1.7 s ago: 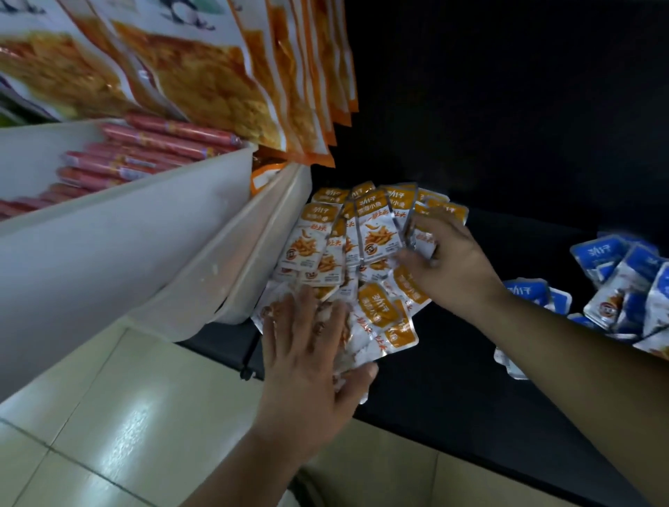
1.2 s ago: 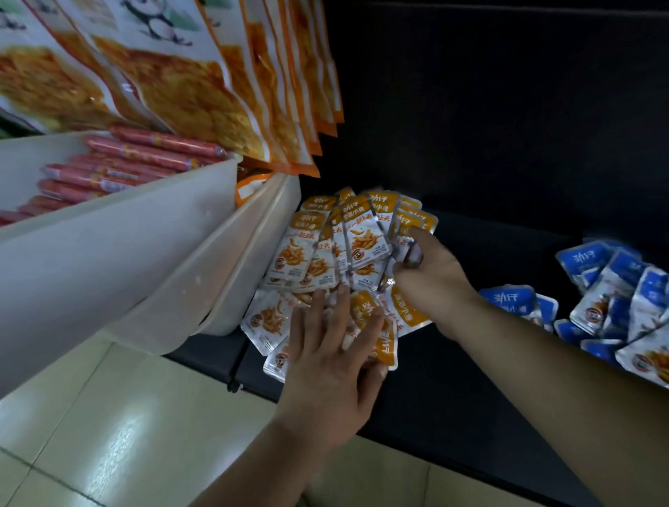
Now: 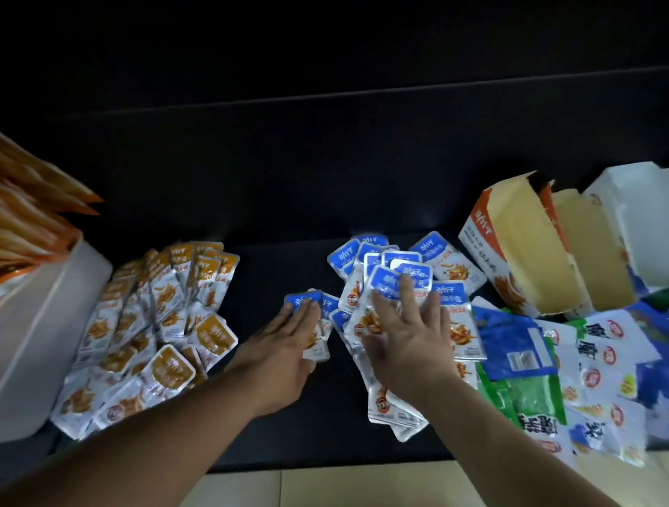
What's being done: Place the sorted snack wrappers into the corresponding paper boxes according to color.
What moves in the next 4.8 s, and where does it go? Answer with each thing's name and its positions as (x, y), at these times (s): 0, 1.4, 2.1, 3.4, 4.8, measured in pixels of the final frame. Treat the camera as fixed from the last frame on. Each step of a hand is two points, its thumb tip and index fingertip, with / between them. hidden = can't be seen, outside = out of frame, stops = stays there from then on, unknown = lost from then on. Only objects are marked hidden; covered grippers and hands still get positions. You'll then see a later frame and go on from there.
pile of blue-and-white snack packets: (387, 319) (340, 328) (320, 336) (300, 330) (316, 331)
left hand: (315, 355)/(317, 298) (301, 374)/(288, 299) (343, 424)/(315, 322) (216, 367)/(216, 323) (250, 365)/(259, 327)
right hand: (365, 328)/(375, 281) (337, 359)/(351, 324) (331, 360)/(347, 307) (327, 371)/(323, 323) (347, 373)/(382, 324)

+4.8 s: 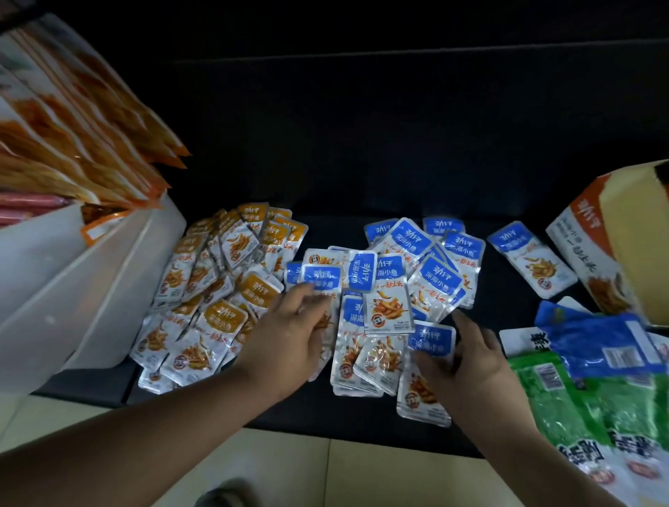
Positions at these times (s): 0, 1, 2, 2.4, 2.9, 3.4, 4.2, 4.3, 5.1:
pile of blue-and-white snack packets: (387, 308) (377, 308) (372, 309) (371, 309) (351, 312) (333, 305) (336, 308) (339, 311) (334, 308)
blue-and-white fish snack packet: (532, 259) (532, 259) (528, 254) (471, 244) (411, 238) (384, 236) (368, 226) stops
left hand: (314, 332)/(325, 297) (333, 285)/(328, 244) (411, 361)/(418, 281) (396, 344)/(375, 260) (344, 380)/(326, 293) (341, 368)/(318, 293) (345, 366)/(326, 293) (345, 368)/(334, 299) (330, 363)/(315, 302)
right hand: (415, 355)/(455, 311) (374, 354)/(387, 303) (495, 281)/(520, 254) (430, 274)/(454, 239) (348, 281)/(374, 237) (395, 262)/(399, 230) (381, 369)/(386, 298) (379, 367)/(392, 300) (349, 371)/(375, 310)

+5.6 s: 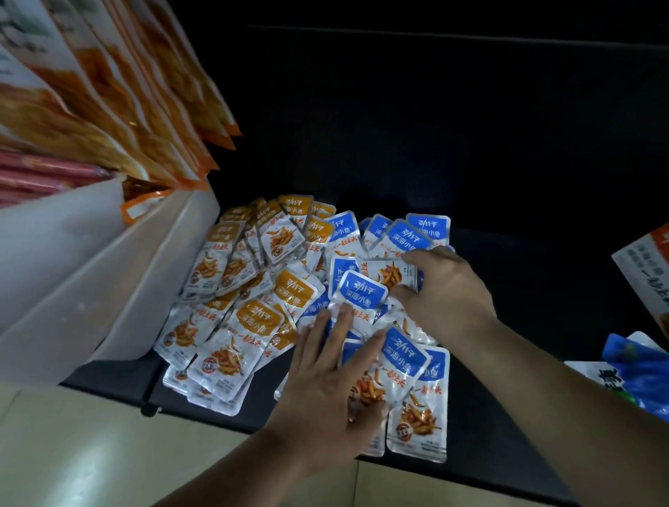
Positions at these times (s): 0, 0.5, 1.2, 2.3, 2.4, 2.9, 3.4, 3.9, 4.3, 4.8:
pile of blue-and-white snack packets: (376, 319) (377, 322) (389, 314) (384, 326) (383, 327) (393, 327) (396, 324) (387, 313) (385, 314) (395, 311)
blue-and-white fish snack packet: (378, 276) (407, 295) (407, 309) (401, 307) (405, 303) (432, 307) (431, 298) (413, 281) (406, 276) (416, 260)
blue-and-white fish snack packet: hidden hidden hidden (384, 368) (384, 368) (399, 358) (400, 353) (390, 337) (384, 334) (391, 334)
left hand: (387, 398)/(382, 324) (394, 401)/(375, 320) (375, 358)/(357, 301) (339, 374)/(339, 327) (336, 359)/(341, 318) (364, 381)/(357, 328) (369, 356)/(354, 313) (305, 344)/(313, 302) (298, 334)/(302, 304) (334, 355)/(336, 330)
right hand: (393, 286)/(403, 248) (421, 317)/(428, 320) (401, 343)/(430, 302) (402, 343)/(424, 281) (406, 338)/(428, 281) (401, 397)/(416, 330) (389, 393)/(409, 329) (381, 370)/(398, 306) (371, 366)/(389, 306) (418, 352)/(410, 322)

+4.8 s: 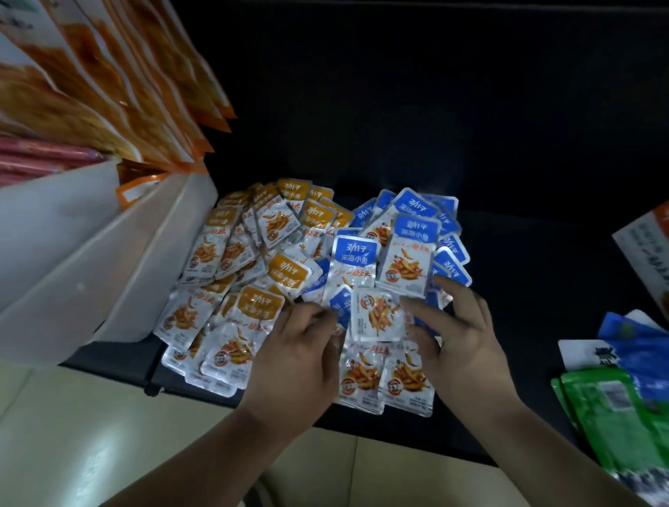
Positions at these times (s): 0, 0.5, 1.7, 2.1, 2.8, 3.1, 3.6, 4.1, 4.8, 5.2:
pile of blue-and-white snack packets: (392, 293) (406, 286) stops
blue-and-white fish snack packet: (389, 316) (399, 311) (460, 361) stops
pair of green konjac snack packets: (615, 434) (615, 434) outside (647, 412) outside outside outside (596, 288) (597, 270) (619, 273)
orange-and-white paper box: (648, 256) (648, 256) (648, 256) (648, 256) (648, 256) (648, 256) (648, 256) (648, 256) outside outside
left hand: (331, 336)/(333, 311) (377, 316)/(382, 285) outside (662, 384)/(640, 364) outside (636, 364)/outside (661, 348)/outside (580, 291)/(574, 274) (574, 264)/(555, 253) (623, 410)/(599, 330)
right hand: (414, 333)/(407, 303) (428, 317)/(453, 320) outside outside outside outside outside outside outside outside

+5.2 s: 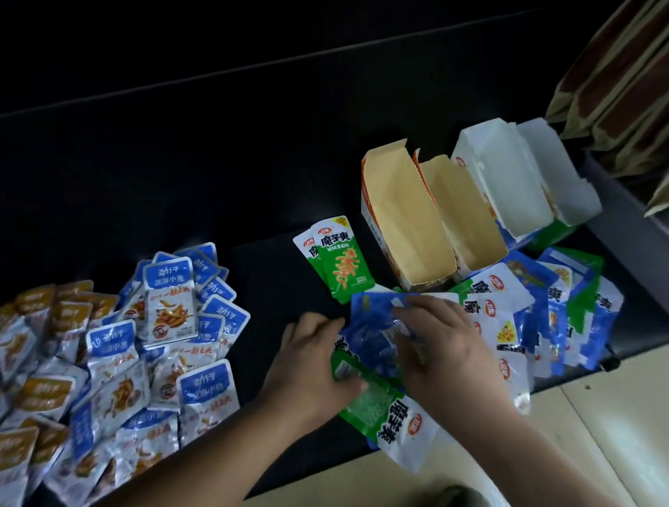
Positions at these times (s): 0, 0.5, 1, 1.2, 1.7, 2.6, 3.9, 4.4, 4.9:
pile of blue-and-white snack packets: (157, 361) (157, 361) (157, 361) (157, 361) (157, 361) (157, 361) (140, 363) (133, 368) (134, 366)
blue-and-white fish snack packet: (209, 402) (209, 402) (209, 402) (209, 402) (209, 402) (209, 402) (209, 402) (206, 441) (193, 431)
green konjac snack packet: (385, 412) (374, 423) (370, 437) (376, 439) (339, 311) (357, 256) stops
blue konjac snack packet: (373, 345) (373, 345) (373, 345) (373, 345) (373, 345) (373, 345) (284, 287) (276, 285) (275, 276)
left hand: (368, 372)/(345, 310) (339, 311)/(324, 271) (353, 346)/(347, 314) (358, 449)/(365, 380) (327, 328)/(329, 326) (344, 258)/(327, 249) (231, 342)/(246, 296) (253, 393)/(255, 347) (237, 403)/(247, 360)
right hand: (408, 338)/(399, 313) (373, 364)/(374, 325) (392, 348)/(386, 321) (407, 380)/(397, 345) (394, 321)/(394, 350) (430, 331)/(422, 323) (288, 297)/(288, 278) (283, 321)/(274, 299) (273, 336)/(264, 302)

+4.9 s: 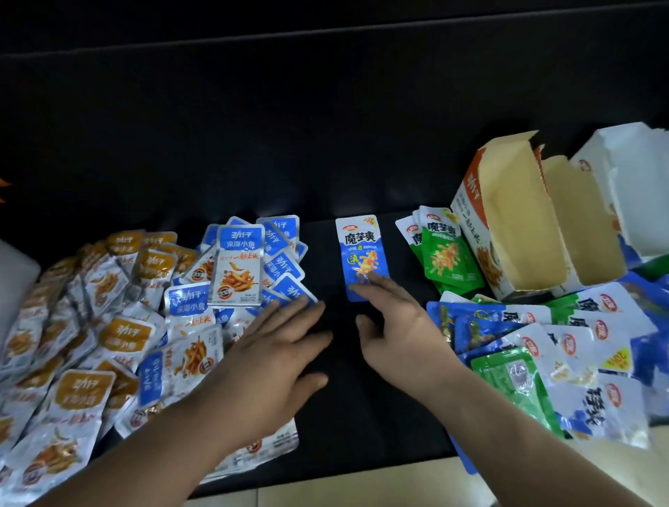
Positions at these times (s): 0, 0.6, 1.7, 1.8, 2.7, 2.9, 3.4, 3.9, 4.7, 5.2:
blue-and-white fish snack packet: (281, 400) (266, 386) stops
green konjac snack packet: (521, 397) (532, 424) (451, 244) (455, 245) (464, 248) stops
small bunch of blue konjac snack packets: hidden (495, 371) (495, 371) (495, 371) (498, 340) (503, 341) (500, 334) (368, 299) (386, 303) (386, 303)
green konjac snack packet: hidden hidden (493, 394) (493, 394) (493, 394) (493, 394) (493, 394) (493, 394) (502, 373) (439, 263)
left hand: (323, 380)/(329, 339) (509, 425)/(480, 340) (451, 249)/(427, 228) (453, 247)/(431, 229) (468, 368)/(468, 339) (475, 362)/(486, 333) (479, 358)/(492, 341) (377, 298)/(346, 313) (510, 413)/(477, 381) (428, 267)/(440, 269)
right hand: (362, 319)/(354, 282) (553, 408)/(562, 380) (531, 342)/(537, 317) (543, 345)/(549, 322) (546, 367)/(578, 334) (573, 345)/(587, 334) (525, 355)/(506, 363) (444, 319)/(436, 313) (559, 391)/(561, 397) (540, 355)/(551, 345)

